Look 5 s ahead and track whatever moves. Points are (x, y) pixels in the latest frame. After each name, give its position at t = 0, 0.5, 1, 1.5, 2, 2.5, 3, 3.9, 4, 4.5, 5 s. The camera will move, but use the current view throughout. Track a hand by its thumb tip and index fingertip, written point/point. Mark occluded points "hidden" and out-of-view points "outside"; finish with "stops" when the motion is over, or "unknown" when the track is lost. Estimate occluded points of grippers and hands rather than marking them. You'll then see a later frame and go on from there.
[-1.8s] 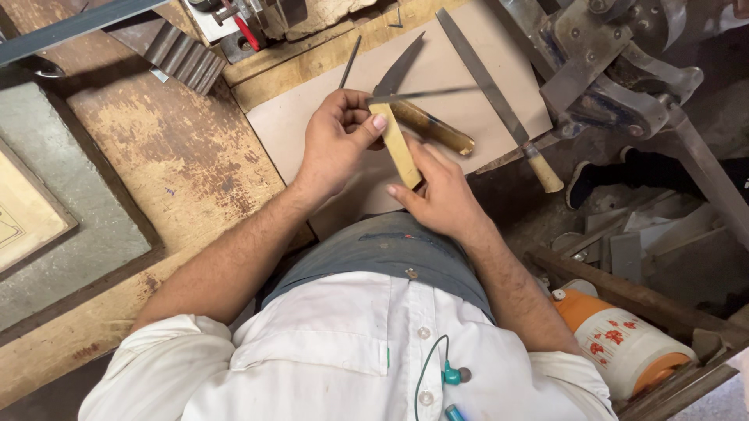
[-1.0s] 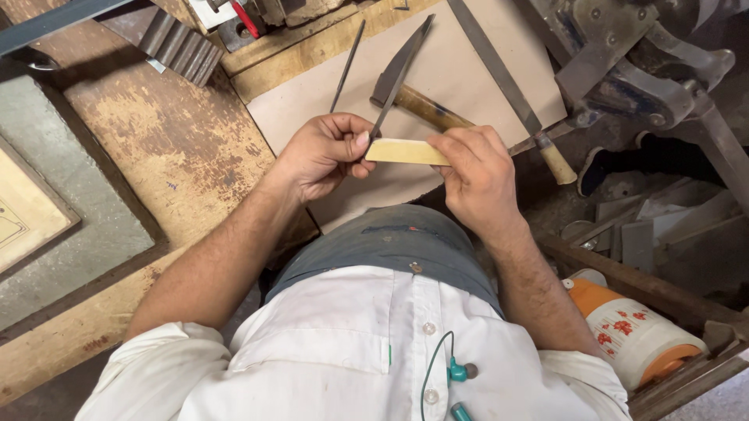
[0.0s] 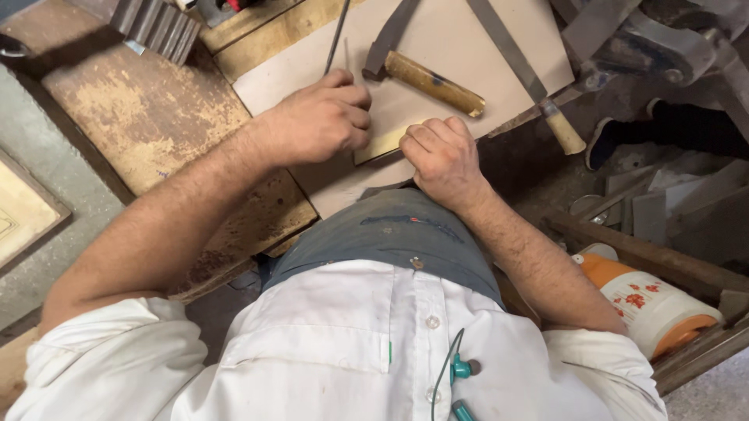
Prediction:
pale wooden block: (389, 143) (381, 122) (381, 122) (381, 122) (381, 122) (381, 122) (381, 122) (372, 141) (369, 142) (363, 148) (362, 147)
bent blue steel strip: (349, 80) (432, 82) outside outside outside outside outside (334, 125) (333, 126) (331, 113) (336, 115)
long steel lever of the bending machine: (737, 99) (737, 99) (746, 161) outside (746, 161) outside outside outside stops
left hand: (351, 143)/(355, 144) (378, 109)/(405, 110) outside outside outside outside outside (313, 151)/(310, 135) (319, 152)/(310, 141) (326, 150)/(319, 141) (327, 139)/(318, 144)
right hand: (416, 146)/(407, 143) (503, 87)/(521, 68) (650, 136)/(697, 118) (675, 152)/(686, 146) (660, 149)/(658, 150) (663, 151)/(660, 148) (643, 141)/(669, 141) (402, 152)/(390, 119) (397, 150)/(387, 125) (393, 157)/(386, 135) (391, 154)/(383, 147)

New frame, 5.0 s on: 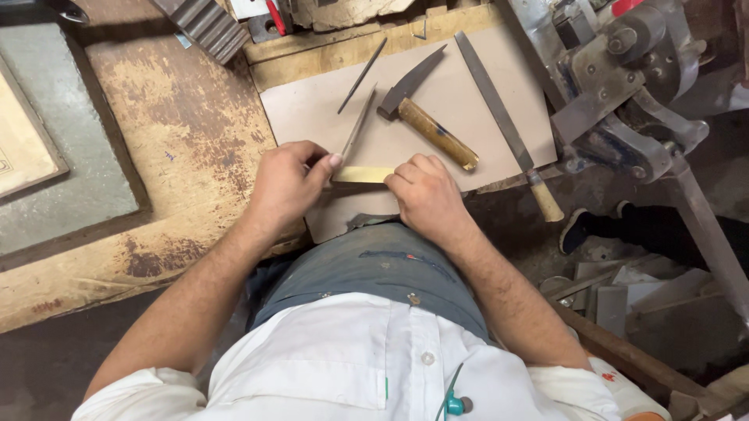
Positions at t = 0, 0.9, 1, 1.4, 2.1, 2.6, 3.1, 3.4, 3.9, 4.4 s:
pale wooden block: (370, 175) (414, 152) (430, 137) (416, 138) (408, 165) (404, 165) (413, 163) (384, 145) (368, 141) (370, 144)
bent blue steel strip: (350, 143) (354, 88) (375, 94) (406, 96) (419, 122) (416, 118) (409, 124) (402, 115) (387, 105) (390, 110)
wooden-handled hammer: (417, 117) (417, 117) (417, 117) (417, 117) (417, 117) (417, 117) (417, 117) (430, 114) (453, 156) (449, 201)
left hand: (338, 163)/(327, 166) (358, 104)/(357, 75) (377, 109)/(375, 77) (402, 120)/(407, 92) (415, 153)/(410, 129) (403, 147)/(405, 128) (408, 167)/(413, 134) (397, 160)/(403, 136) (394, 147)/(391, 127) (397, 150)/(392, 133)
right hand: (394, 188)/(388, 180) (405, 184)/(415, 165) (408, 174)/(424, 154) (394, 179)/(416, 160) (403, 189)/(421, 179) (402, 203)/(403, 168) (408, 199)/(414, 159) (448, 159)/(459, 123) (455, 213)/(469, 156) (451, 229)/(459, 189)

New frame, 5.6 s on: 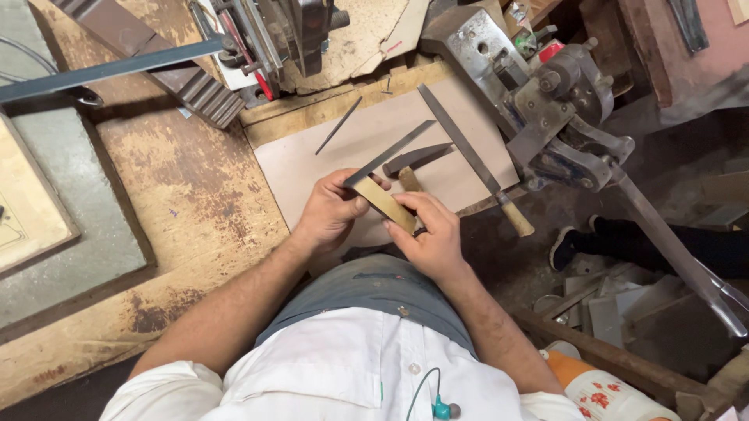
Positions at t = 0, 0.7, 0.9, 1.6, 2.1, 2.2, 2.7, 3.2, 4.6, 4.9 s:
pale wooden block: (386, 203) (398, 204) (397, 207) (412, 212) (409, 240) (409, 243) (398, 242) (369, 209) (340, 209) (340, 209)
bent blue steel strip: (372, 166) (382, 172) (384, 172) (379, 194) (379, 256) (384, 255) (378, 267) (354, 244) (417, 130) (457, 85)
long steel lever of the bending machine: (679, 253) (679, 253) (679, 253) (679, 253) (679, 253) (679, 253) (679, 253) (679, 253) (679, 253) (640, 267)
left hand: (369, 200)/(375, 179) (371, 201)/(369, 184) (370, 203)/(368, 186) (374, 216)/(372, 207) (358, 248)/(377, 240) (356, 256)/(375, 249) (348, 266)/(376, 263) (332, 234)/(348, 237) (377, 168)/(402, 164) (424, 97)/(454, 88)
right hand: (390, 223)/(399, 194) (411, 215)/(411, 199) (410, 217)/(412, 202) (382, 234)/(414, 199) (392, 277)/(409, 224) (396, 281)/(408, 227) (389, 283)/(397, 228) (365, 248)/(369, 200) (477, 185)/(490, 168) (564, 245)/(605, 220)

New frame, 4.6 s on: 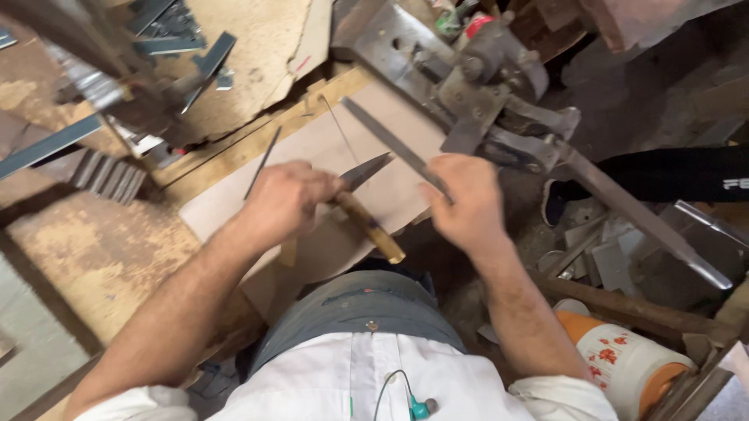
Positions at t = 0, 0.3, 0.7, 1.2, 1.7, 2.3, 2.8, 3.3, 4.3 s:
bent blue steel strip: (349, 147) (381, 86) (362, 60) (351, 65) (353, 65) (345, 74) (353, 58) (243, 207) (262, 243)
long steel lever of the bending machine: (641, 216) (616, 234) (637, 250) (617, 260) (635, 247) (632, 241) (629, 243) (619, 214) (619, 214)
left hand: (318, 197)/(342, 186) (350, 108)/(379, 91) (350, 107)/(366, 86) (350, 107)/(365, 87) (351, 101)/(365, 82) (352, 100)/(363, 80) (353, 90)/(372, 69) (290, 252)/(315, 246) (273, 283)/(254, 262)
right hand: (426, 189)/(432, 171) (540, 220)/(577, 185) (575, 226)/(589, 221) (550, 239)/(573, 242) (569, 233)/(578, 231) (570, 229)/(571, 226) (553, 224)/(568, 220) (445, 215)/(457, 201) (308, 249)/(295, 229)

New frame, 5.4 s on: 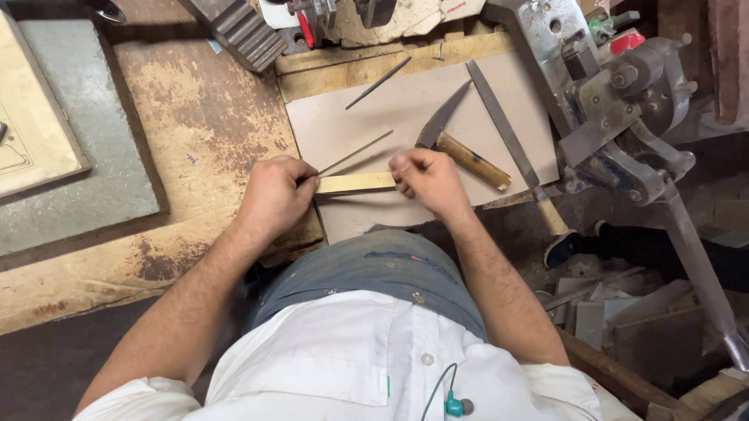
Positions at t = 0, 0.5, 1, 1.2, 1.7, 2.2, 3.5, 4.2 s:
pale wooden block: (357, 182) (355, 184) (352, 184) (355, 179) (367, 183) (382, 182) (397, 192) (409, 184)
bent blue steel strip: (339, 161) (337, 164) (338, 163) (342, 155) (349, 158) (368, 154) (389, 163) (400, 146)
left hand: (314, 179)/(313, 177) (312, 185)/(309, 186) (322, 187)/(316, 176) (324, 193)/(322, 167) (329, 187)/(327, 164) (338, 183)/(340, 153) (351, 167)/(356, 167) (391, 163)/(387, 155)
right hand: (399, 155)/(394, 164) (388, 173)/(388, 170) (379, 185)/(376, 167) (385, 196)/(382, 168) (394, 200)/(396, 177) (411, 199)/(415, 178) (404, 218)/(410, 189) (408, 207)/(408, 194)

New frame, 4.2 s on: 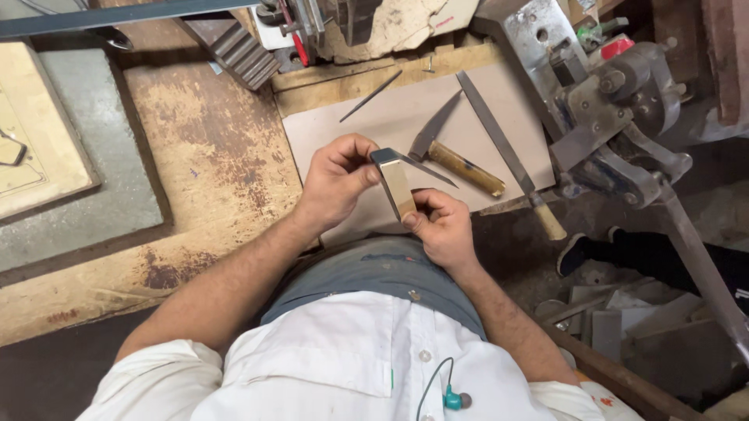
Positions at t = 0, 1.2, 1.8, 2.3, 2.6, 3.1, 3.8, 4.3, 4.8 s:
pale wooden block: (398, 191) (417, 176) (414, 187) (424, 189) (421, 189) (391, 189) (352, 182) stops
bent blue steel strip: (390, 156) (403, 147) (395, 157) (412, 161) (410, 160) (396, 130) (522, 32) (518, 44) (523, 43)
long steel lever of the bending machine: (707, 267) (707, 267) (707, 267) (707, 267) (707, 267) (707, 267) (670, 273) (680, 301) (669, 319)
left hand: (381, 172)/(378, 165) (398, 189)/(395, 182) (387, 165)/(384, 161) (386, 175)/(393, 171) (381, 166)/(385, 168) (385, 157)/(378, 143) (500, 60)/(507, 42) (495, 60)/(502, 50) (494, 62)/(499, 53)
right hand: (403, 214)/(404, 202) (415, 201)/(405, 194) (403, 206)/(420, 190) (432, 201)/(441, 183) (433, 207)/(441, 186) (402, 216)/(411, 185) (603, 229)/(651, 210) (634, 269)/(638, 260) (608, 276)/(623, 271)

